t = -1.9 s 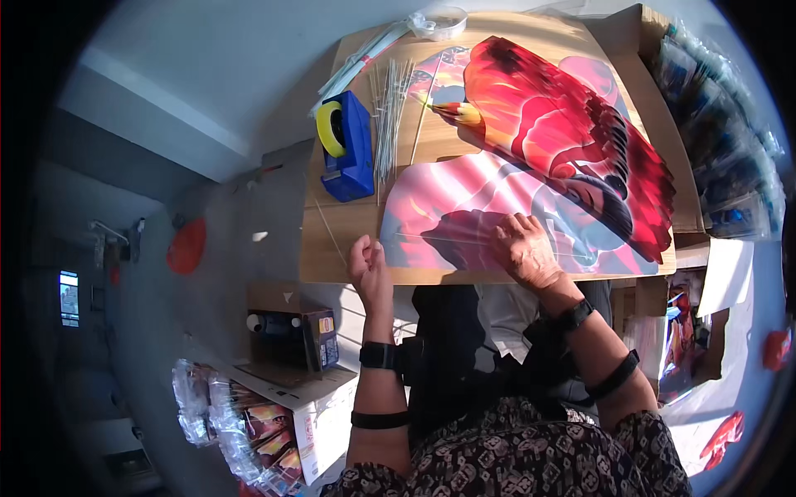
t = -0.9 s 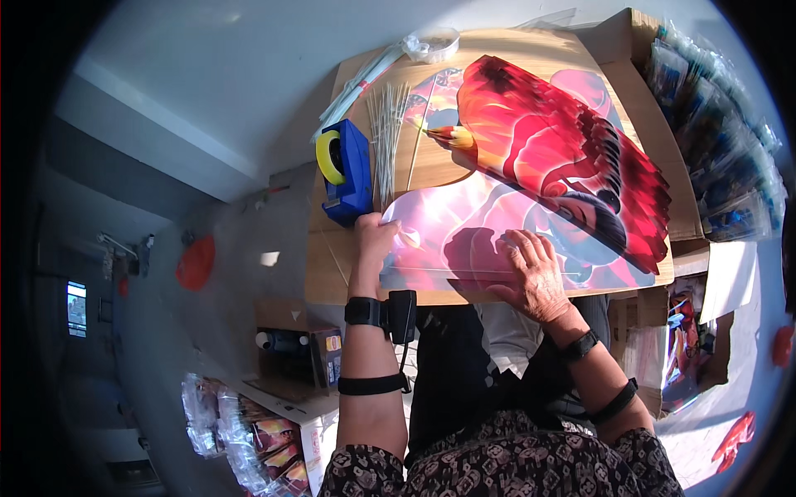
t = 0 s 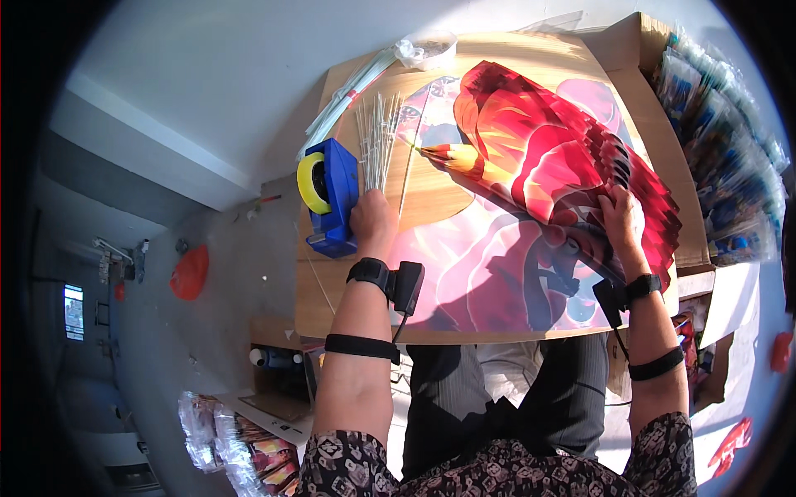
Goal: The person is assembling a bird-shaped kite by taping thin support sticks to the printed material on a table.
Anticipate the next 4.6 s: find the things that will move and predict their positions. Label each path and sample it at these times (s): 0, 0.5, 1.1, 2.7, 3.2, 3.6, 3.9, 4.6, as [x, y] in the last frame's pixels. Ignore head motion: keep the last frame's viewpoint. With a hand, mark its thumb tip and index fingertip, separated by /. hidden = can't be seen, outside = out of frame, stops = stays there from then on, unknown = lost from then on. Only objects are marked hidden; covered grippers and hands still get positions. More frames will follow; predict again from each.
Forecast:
red bird-print kite sheet: [547, 155] [559, 163] [566, 178] stops
thin white support stick: hidden [399, 242] [497, 296] [499, 306] [508, 305] [510, 305] stops
left hand: [384, 203]/[377, 204] [397, 254]/[398, 249] [411, 305]/[419, 298] [445, 307]/[451, 300] [502, 305]/[506, 301] [509, 307]/[515, 301] [516, 308]/[517, 303] [507, 308]/[514, 301]
right hand: [602, 197]/[612, 198] [601, 217]/[614, 195] [534, 305]/[540, 294] [530, 311]/[534, 308] [544, 310]/[549, 306] [539, 311]/[542, 305] stops

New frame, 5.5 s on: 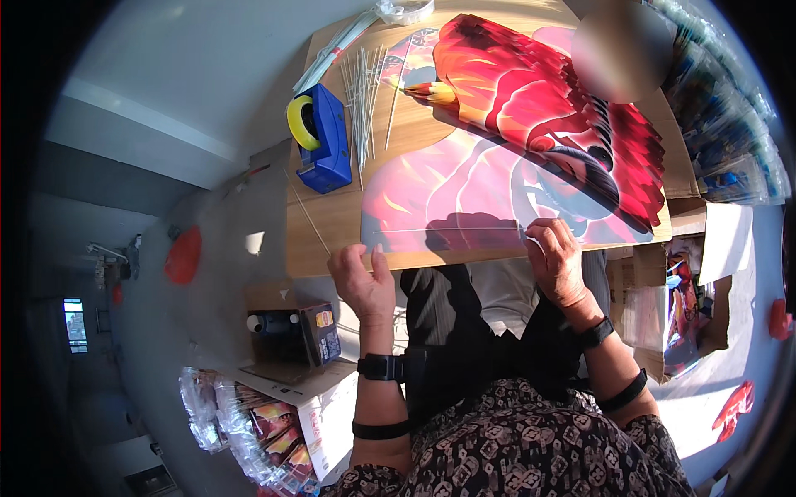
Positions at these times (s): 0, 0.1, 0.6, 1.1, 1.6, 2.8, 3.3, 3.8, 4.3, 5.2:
thin pale stick: [317, 231] [318, 230] [344, 243] [377, 284] [386, 328] [354, 273] [351, 270] [361, 258] [341, 245] [341, 245]
long strip of clear tape: hidden hidden hidden hidden hidden hidden [354, 300] [347, 283] [350, 264] [343, 283]
left hand: [382, 249]/[370, 251] [345, 266]/[336, 276] [396, 299]/[401, 312] [322, 283]/[332, 287] [376, 323]/[382, 328] [315, 155]/[316, 161] [377, 363]/[377, 368] [377, 374]/[374, 377] [385, 371]/[385, 373] [373, 388]/[372, 385]
right hand: [529, 244]/[532, 235] [508, 257]/[513, 252] [392, 291]/[394, 284] [409, 330]/[412, 334] [416, 360]/[419, 363] [378, 307]/[381, 313] [374, 299]/[376, 304] [371, 254]/[376, 257] [326, 160]/[332, 166] [323, 185]/[331, 185]

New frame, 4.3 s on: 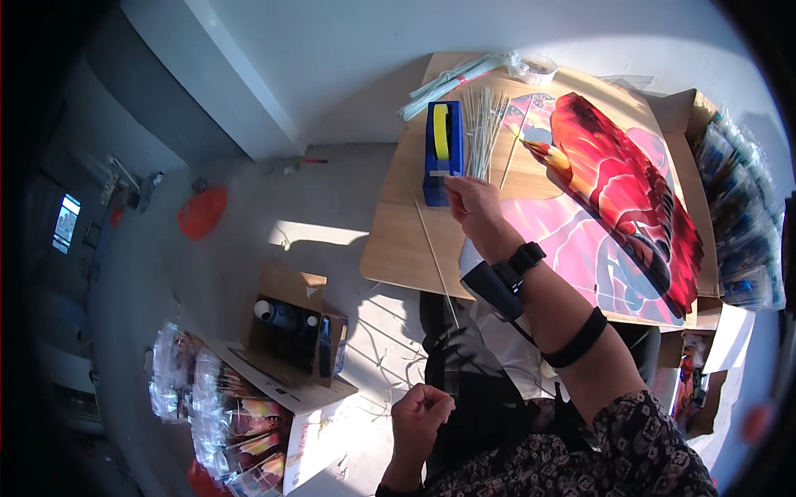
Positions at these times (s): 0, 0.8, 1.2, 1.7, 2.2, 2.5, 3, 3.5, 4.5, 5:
long strip of clear tape: [448, 283] [424, 301] [558, 305] [565, 290] [557, 282] stops
left hand: [449, 400]/[447, 402] [407, 417]/[406, 413] [432, 349]/[431, 348] [448, 270]/[450, 271] [455, 256]/[452, 249] [455, 255]/[453, 248] [449, 254]/[447, 247] [449, 254]/[446, 246] [450, 255]/[444, 246] [516, 283]/[513, 245]
right hand: [447, 175]/[449, 183] [439, 198]/[446, 201] [655, 271]/[660, 274] [636, 307]/[635, 311] [637, 301]/[636, 308] [638, 300]/[638, 307] [631, 302]/[634, 310] [626, 304]/[634, 312] [631, 302]/[639, 311] [614, 317]/[635, 291]

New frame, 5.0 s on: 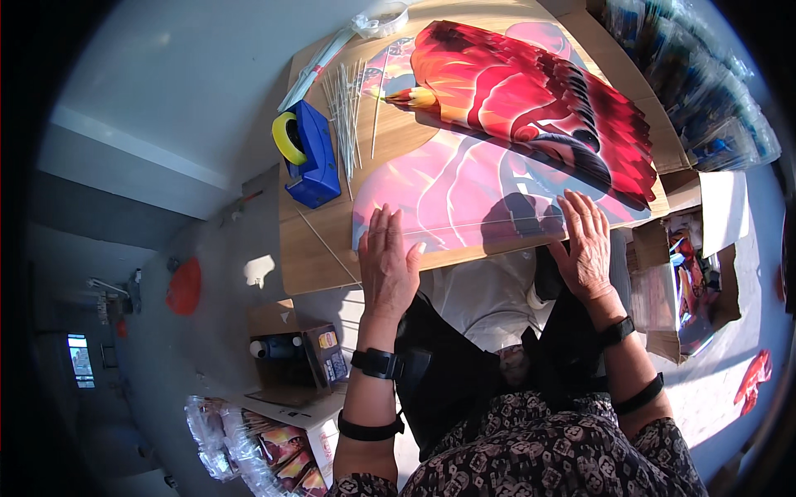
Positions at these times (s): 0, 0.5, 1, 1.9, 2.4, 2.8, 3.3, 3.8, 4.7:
short piece of clear tape: hidden hidden hidden hidden hidden hidden [311, 193] [438, 210] [495, 216]
left hand: [418, 245]/[395, 211] [313, 214]/[303, 207] [293, 175]/[293, 175] [319, 194]/[324, 196] [293, 174]/[279, 173] [298, 180]/[280, 182] [317, 193]/[309, 201] [440, 214]/[426, 209] [497, 212]/[488, 208]
right hand: [552, 237]/[565, 200] [557, 237]/[572, 201] [471, 266]/[481, 256] [474, 262]/[480, 255] [474, 262]/[476, 256] [478, 261]/[479, 253] [475, 260]/[479, 255] [539, 249]/[539, 230] [533, 258]/[529, 222]

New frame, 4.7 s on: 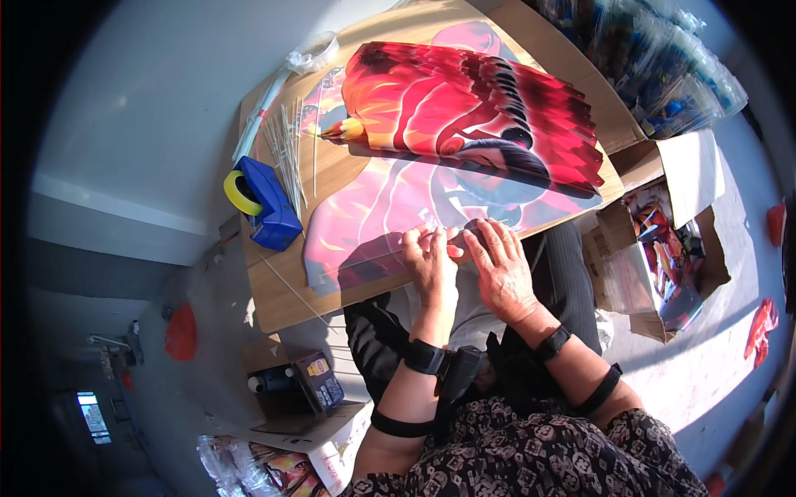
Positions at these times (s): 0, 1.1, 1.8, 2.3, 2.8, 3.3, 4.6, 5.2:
red bird-print kite sheet: [425, 206] [425, 206] [425, 206] [425, 206] [425, 206] [413, 203] [425, 98] [446, 104]
thin white support stick: [420, 245] [420, 245] [420, 245] [420, 245] [420, 245] [407, 236] hidden hidden
long strip of clear tape: [410, 248] [410, 248] [410, 248] [410, 248] [410, 248] [396, 239] hidden hidden
left hand: [439, 229]/[431, 226] [412, 226]/[432, 240] [430, 251]/[416, 229] [460, 268]/[430, 227] [325, 273]/[318, 276] [294, 250]/[296, 261] [273, 213]/[241, 206] [299, 199]/[298, 200]
right hand: [482, 266]/[472, 233] [480, 269]/[453, 234] [479, 269]/[455, 236] [474, 264]/[460, 224] [479, 273]/[463, 221] [473, 237]/[467, 217] [505, 132]/[511, 134] [507, 129]/[515, 124]

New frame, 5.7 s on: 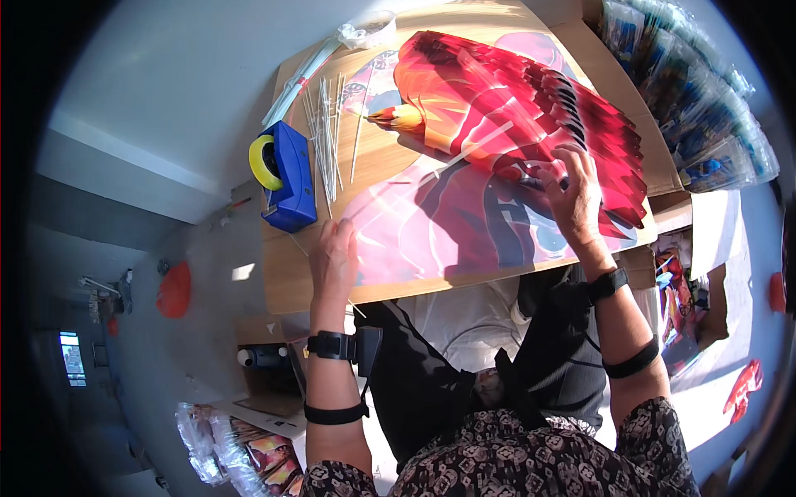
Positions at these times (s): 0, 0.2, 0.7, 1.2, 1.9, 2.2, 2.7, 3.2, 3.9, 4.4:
thin white support stick: [429, 176] [448, 232] [457, 231] [452, 235] [451, 252] [448, 255] [450, 256] [451, 254] [449, 257] [456, 252]
left hand: [349, 232]/[348, 230] [360, 267]/[363, 263] [358, 268]/[366, 262] [360, 265]/[367, 258] [359, 265]/[361, 264] [355, 268]/[358, 264] [393, 263]/[391, 261] [481, 250]/[481, 247] [485, 248]/[485, 246] [371, 278]/[360, 297]
right hand: [547, 174]/[557, 154] [516, 235]/[516, 207] [566, 171]/[573, 152] [515, 209]/[514, 194] [512, 284]/[517, 249] [505, 294]/[511, 255] [511, 291]/[513, 256] [513, 295]/[512, 255] [519, 289]/[514, 255] [508, 302]/[503, 277]

